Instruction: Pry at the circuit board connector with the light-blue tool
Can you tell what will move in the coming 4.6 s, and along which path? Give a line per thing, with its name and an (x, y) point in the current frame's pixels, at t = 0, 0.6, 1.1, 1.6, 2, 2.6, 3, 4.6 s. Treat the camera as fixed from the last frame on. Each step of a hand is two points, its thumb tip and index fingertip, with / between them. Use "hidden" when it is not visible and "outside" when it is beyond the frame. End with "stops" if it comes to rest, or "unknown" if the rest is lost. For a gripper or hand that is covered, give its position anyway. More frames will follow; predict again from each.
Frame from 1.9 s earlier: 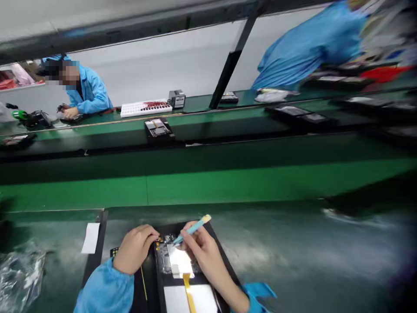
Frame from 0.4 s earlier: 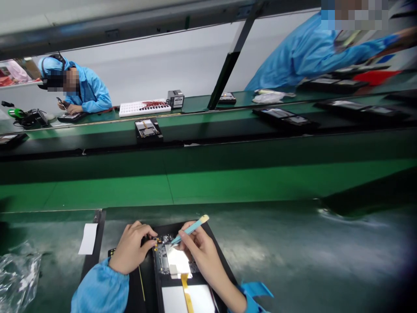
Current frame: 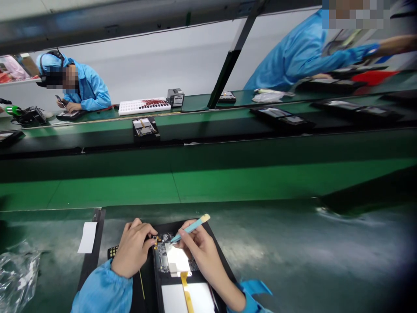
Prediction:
light-blue tweezers with yellow end: (190, 229) (182, 241) (183, 244) (183, 239) stops
black sheet with small yellow stickers: (111, 254) (111, 254) (111, 254) (111, 254) (111, 254) (111, 254) (111, 254) (125, 278)
left hand: (151, 238)/(157, 239) (152, 241)/(156, 239) (151, 242)/(157, 239) (150, 242)/(157, 238) (151, 240)/(158, 238) (153, 241)/(157, 237) (154, 240)/(158, 239) (121, 265)/(122, 242)
right hand: (179, 228)/(181, 231) (167, 238)/(166, 245) (166, 240)/(167, 248) (168, 239)/(169, 241) (167, 238)/(168, 241) (172, 234)/(177, 235) stops

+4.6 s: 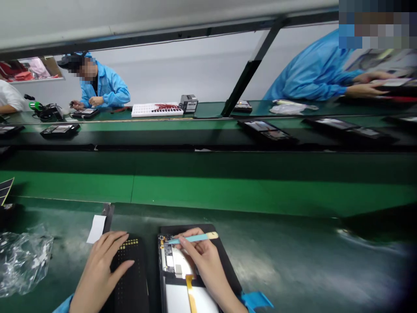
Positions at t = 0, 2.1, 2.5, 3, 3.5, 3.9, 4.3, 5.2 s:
light-blue tweezers with yellow end: (193, 238) hidden hidden hidden (181, 268) (192, 245) (192, 232) (184, 226)
black sheet with small yellow stickers: (130, 271) (138, 299) (139, 299) (141, 299) (141, 294) (130, 279) (126, 269) (126, 269)
left hand: (128, 258)/(130, 237) (137, 284)/(137, 291) (138, 285)/(138, 292) (140, 286)/(140, 290) (139, 278)/(139, 278) (126, 261)/(126, 247) (166, 273)/(165, 260) (172, 281)/(168, 269)

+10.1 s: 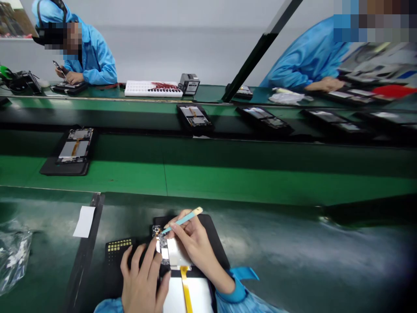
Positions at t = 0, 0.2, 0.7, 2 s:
light-blue tweezers with yellow end: (182, 221) (182, 221) (182, 221) (192, 218)
right hand: (171, 222)/(177, 223) (170, 221)/(176, 222) (170, 221)/(176, 222) (182, 216)/(188, 217)

